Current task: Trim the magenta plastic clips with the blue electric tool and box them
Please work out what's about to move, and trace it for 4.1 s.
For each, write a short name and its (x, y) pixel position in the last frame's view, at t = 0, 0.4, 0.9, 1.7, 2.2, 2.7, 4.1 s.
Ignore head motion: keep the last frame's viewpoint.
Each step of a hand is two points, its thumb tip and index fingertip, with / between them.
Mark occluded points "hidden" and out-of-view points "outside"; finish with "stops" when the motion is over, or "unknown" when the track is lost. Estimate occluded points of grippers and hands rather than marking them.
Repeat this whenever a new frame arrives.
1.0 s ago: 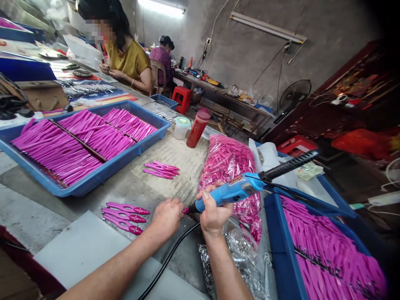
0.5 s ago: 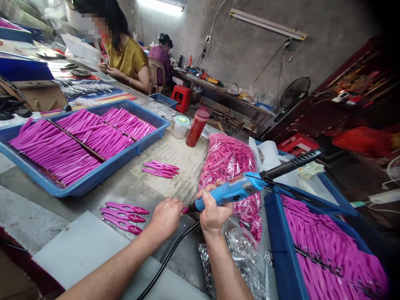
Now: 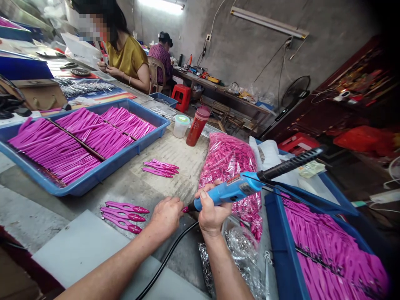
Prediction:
blue electric screwdriver: (231, 190) (219, 182) (253, 206) (263, 217) stops
magenta plastic clip: (184, 209) (184, 210) (184, 213) (185, 224) (184, 223) (184, 220) (179, 215)
left hand: (180, 211)/(179, 214) (180, 210)/(181, 213) (180, 215)/(179, 218) (180, 225)/(177, 231) (179, 223)/(176, 229) (178, 222)/(176, 227) (174, 218)/(171, 223)
right hand: (203, 190)/(213, 187) (192, 190)/(201, 186) (219, 201)/(231, 195) (230, 211)/(240, 207) (231, 213)/(240, 208) (234, 214)/(242, 211) (234, 216)/(242, 211)

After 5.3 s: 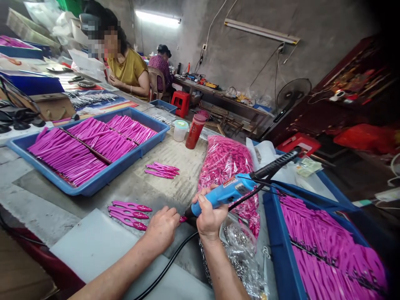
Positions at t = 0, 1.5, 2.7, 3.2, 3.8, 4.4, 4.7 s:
blue electric screwdriver: (226, 193) (257, 212) hidden hidden (261, 225) stops
magenta plastic clip: (182, 219) (165, 215) hidden hidden hidden hidden hidden
magenta plastic clip: hidden hidden (164, 177) (163, 185) (169, 191) (182, 208) (183, 211)
left hand: (176, 220)/(175, 226) (161, 217)/(159, 220) (162, 170)/(161, 171) (160, 181)/(161, 182) (166, 189)/(165, 191) (179, 210)/(176, 213) (179, 213)/(177, 216)
right hand: (202, 194)/(212, 191) (224, 208)/(235, 202) unknown

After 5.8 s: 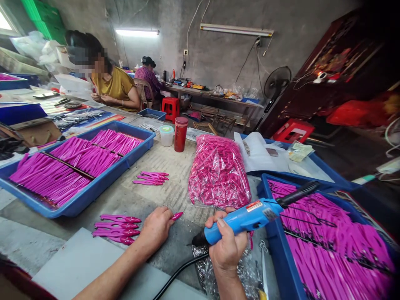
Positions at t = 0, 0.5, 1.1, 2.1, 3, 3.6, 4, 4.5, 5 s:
blue electric screwdriver: (246, 219) (245, 218) (243, 217) (243, 215) (207, 187) (198, 189) (197, 187) (217, 201) (236, 205)
right hand: (221, 217)/(229, 212) (219, 217)/(227, 212) (219, 217)/(227, 212) (217, 214)/(226, 210) (184, 191)/(196, 187) (176, 195)/(188, 187) (174, 196)/(183, 192) (191, 202)/(203, 195) (208, 204)/(218, 199)

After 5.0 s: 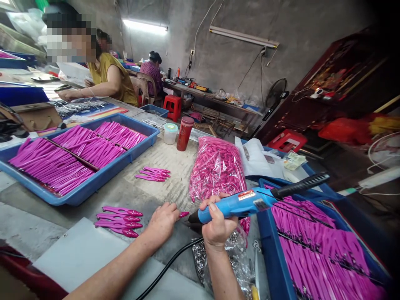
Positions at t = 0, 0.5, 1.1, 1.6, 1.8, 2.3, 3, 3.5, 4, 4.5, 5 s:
blue electric screwdriver: (239, 204) (247, 209) (246, 208) (245, 209) (243, 206) (215, 191) (207, 187) (187, 175) (236, 207) (246, 222) (251, 224)
magenta plastic clip: (182, 215) (176, 212) (174, 209) (174, 211) (173, 217) (175, 223) (176, 223) (176, 224) (170, 220) (130, 215) hidden
left hand: (178, 216)/(176, 221) (173, 214)/(171, 219) (176, 212)/(170, 220) (175, 214)/(170, 220) (170, 219)/(168, 223) (169, 224)/(168, 228) (170, 225)/(169, 229) (170, 224)/(172, 228) (163, 223)/(161, 227) (120, 222)/(124, 227) (147, 183)/(148, 184)
right hand: (213, 202)/(221, 198) (219, 206)/(227, 202) (222, 206)/(228, 204) (222, 206)/(228, 203) (219, 204)/(226, 200) (193, 195)/(200, 191) (186, 193)/(193, 193) (171, 191)/(178, 187) (205, 206)/(217, 201) (215, 219)/(227, 213) unknown

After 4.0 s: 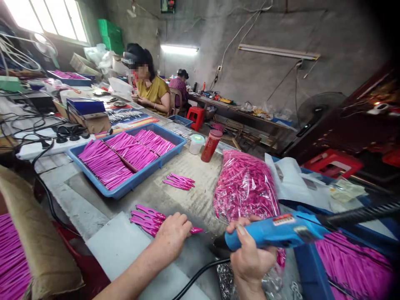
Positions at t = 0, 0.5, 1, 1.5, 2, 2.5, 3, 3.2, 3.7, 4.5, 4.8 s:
blue electric screwdriver: (276, 232) (289, 252) (295, 257) (301, 262) (302, 260) (301, 260) (299, 258) stops
magenta plastic clip: (194, 230) (158, 216) hidden hidden hidden hidden hidden hidden hidden hidden hidden
magenta plastic clip: hidden hidden (181, 187) (183, 200) (201, 224) (195, 221) (195, 220) (196, 228) (200, 227) (202, 228) (203, 229)
left hand: (188, 231)/(185, 235) (150, 220)/(152, 226) (174, 188)/(174, 189) (180, 199)/(179, 200) (194, 221)/(193, 226) (188, 221)/(188, 226) (188, 220)/(187, 224) (190, 227)/(188, 231) (196, 229)/(193, 233) stops
right hand: (239, 223)/(251, 221) (250, 241)/(262, 237) unknown

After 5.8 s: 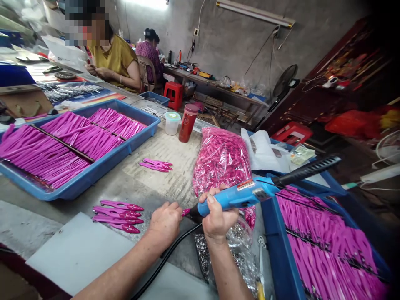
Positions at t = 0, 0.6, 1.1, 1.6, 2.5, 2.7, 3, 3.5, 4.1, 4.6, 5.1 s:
blue electric screwdriver: (239, 195) (233, 192) (217, 187) (250, 202) (258, 207) (254, 203) (245, 195) (236, 188) (220, 178) (211, 172) (266, 214)
magenta plastic clip: (185, 212) (185, 211) (186, 212) (182, 208) (189, 210) (189, 210) (188, 210) (189, 211) (189, 211) (190, 210) (161, 209)
left hand: (178, 215)/(178, 221) (178, 216)/(179, 220) (177, 216)/(180, 219) (177, 212)/(177, 216) (181, 214)/(182, 217) (181, 212)/(182, 217) (182, 212)/(182, 217) (183, 213)/(183, 218) (183, 213)/(183, 218) (182, 212)/(184, 216) (155, 213)/(154, 215)
right hand: (210, 194)/(222, 190) (205, 192)/(216, 188) (189, 192)/(198, 191) (218, 200)/(231, 195) (227, 204)/(237, 199) (224, 200)/(234, 196) (217, 193)/(227, 191) (210, 188)/(222, 184) (198, 185)/(208, 181) (192, 182)/(202, 177) (230, 210)/(241, 204)

